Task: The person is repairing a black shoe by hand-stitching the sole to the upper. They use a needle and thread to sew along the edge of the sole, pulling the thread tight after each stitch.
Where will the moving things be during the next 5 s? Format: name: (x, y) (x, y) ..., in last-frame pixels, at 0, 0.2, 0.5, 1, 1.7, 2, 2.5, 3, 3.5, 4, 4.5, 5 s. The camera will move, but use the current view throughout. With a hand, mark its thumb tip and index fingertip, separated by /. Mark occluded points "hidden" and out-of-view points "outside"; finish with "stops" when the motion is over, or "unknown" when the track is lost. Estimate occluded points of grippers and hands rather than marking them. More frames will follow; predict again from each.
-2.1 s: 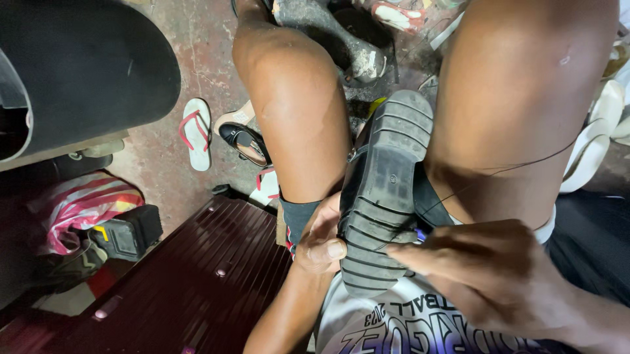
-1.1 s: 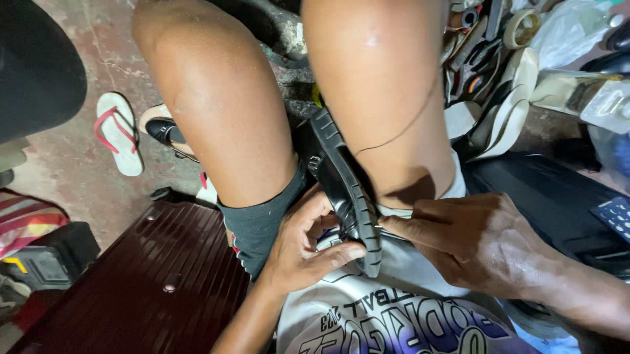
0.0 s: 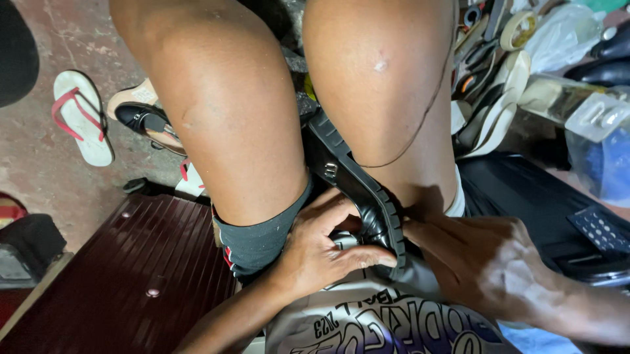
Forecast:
black buckled shoe with ridged sole: (356, 192) (357, 193) (361, 201) (412, 227) (405, 350) outside (402, 319) (382, 223) (378, 198) (367, 192) stops
stitching awl needle: hidden hidden hidden hidden hidden hidden hidden (450, 215) (451, 209) (425, 229) stops
black thread: (418, 133) (418, 133) (418, 133) (418, 133) (404, 94) (417, 95) (433, 105) (441, 103) (462, 124) (417, 80) (413, 80) (412, 80)
left hand: (393, 264)/(373, 218) (394, 263)/(367, 219) (411, 286)/(383, 238) outside outside outside (367, 345)/(369, 345) (362, 257)/(361, 231) (323, 275)/(334, 269) (360, 219)/(367, 209) (362, 217)/(368, 211) (366, 220)/(370, 212)
right hand: (423, 252)/(415, 231) (419, 237)/(420, 236) (432, 243)/(425, 236) (487, 251)/(472, 253) (518, 323)/(491, 313) (525, 349)/(493, 336) (506, 304)/(504, 304) (444, 218)/(435, 216) (457, 215)/(442, 206) (440, 235)/(426, 220) stops

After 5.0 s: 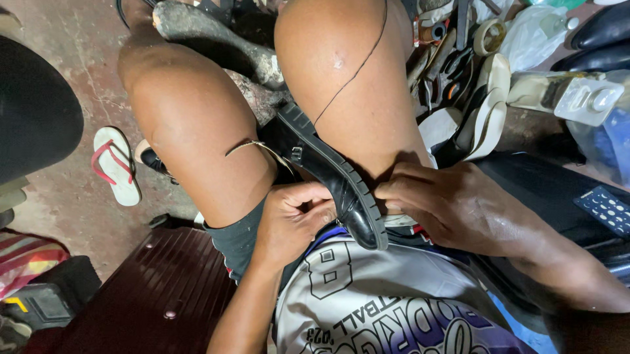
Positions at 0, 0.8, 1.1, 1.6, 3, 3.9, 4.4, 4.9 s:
black buckled shoe with ridged sole: (331, 177) (328, 176) (325, 173) (305, 165) (310, 182) (296, 161) (297, 155) (303, 169)
stitching awl needle: (382, 205) (405, 180) (412, 172) (383, 212) (342, 220) hidden hidden (369, 234)
black thread: (354, 77) (347, 73) (343, 73) (339, 76) (332, 79) (365, 128) (379, 148) (377, 138)
left hand: (339, 207)/(341, 198) (334, 204)/(339, 197) (318, 201)/(319, 188) (370, 240)/(353, 214) (284, 215)/(277, 168) (365, 251)/(337, 167) (370, 245)/(334, 153) (329, 235)/(318, 191)
right hand: (403, 208)/(381, 191) (383, 199)/(406, 187) (409, 176)/(441, 169) (390, 212)/(407, 189) (350, 224)/(350, 213) (368, 196)/(371, 189) (456, 171)/(442, 145) (386, 230)/(361, 203)

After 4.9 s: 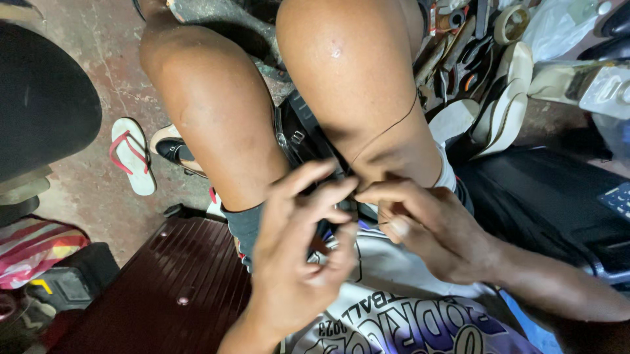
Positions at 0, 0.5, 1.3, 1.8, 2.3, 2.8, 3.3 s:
black buckled shoe with ridged sole: (313, 157) (347, 170) (336, 163) (334, 163) (335, 171) (334, 164) (332, 171)
stitching awl needle: (379, 225) (422, 201) (408, 200) (400, 200) (393, 194) (386, 189) (445, 171)
black thread: (389, 128) (402, 122) (283, 218) (390, 124) (402, 133) (421, 129) (421, 134)
left hand: (338, 225)/(328, 180) (351, 205)/(346, 188) (219, 223)/(202, 265) (335, 198)/(333, 181) (342, 195)/(342, 195) (333, 199)/(316, 211) (338, 206)/(344, 187)
right hand: (396, 222)/(372, 194) (377, 241)/(380, 162) (362, 238)/(366, 165) (365, 242)/(366, 164) (417, 241)/(392, 153) (381, 224)/(387, 184) (419, 180)/(420, 183)

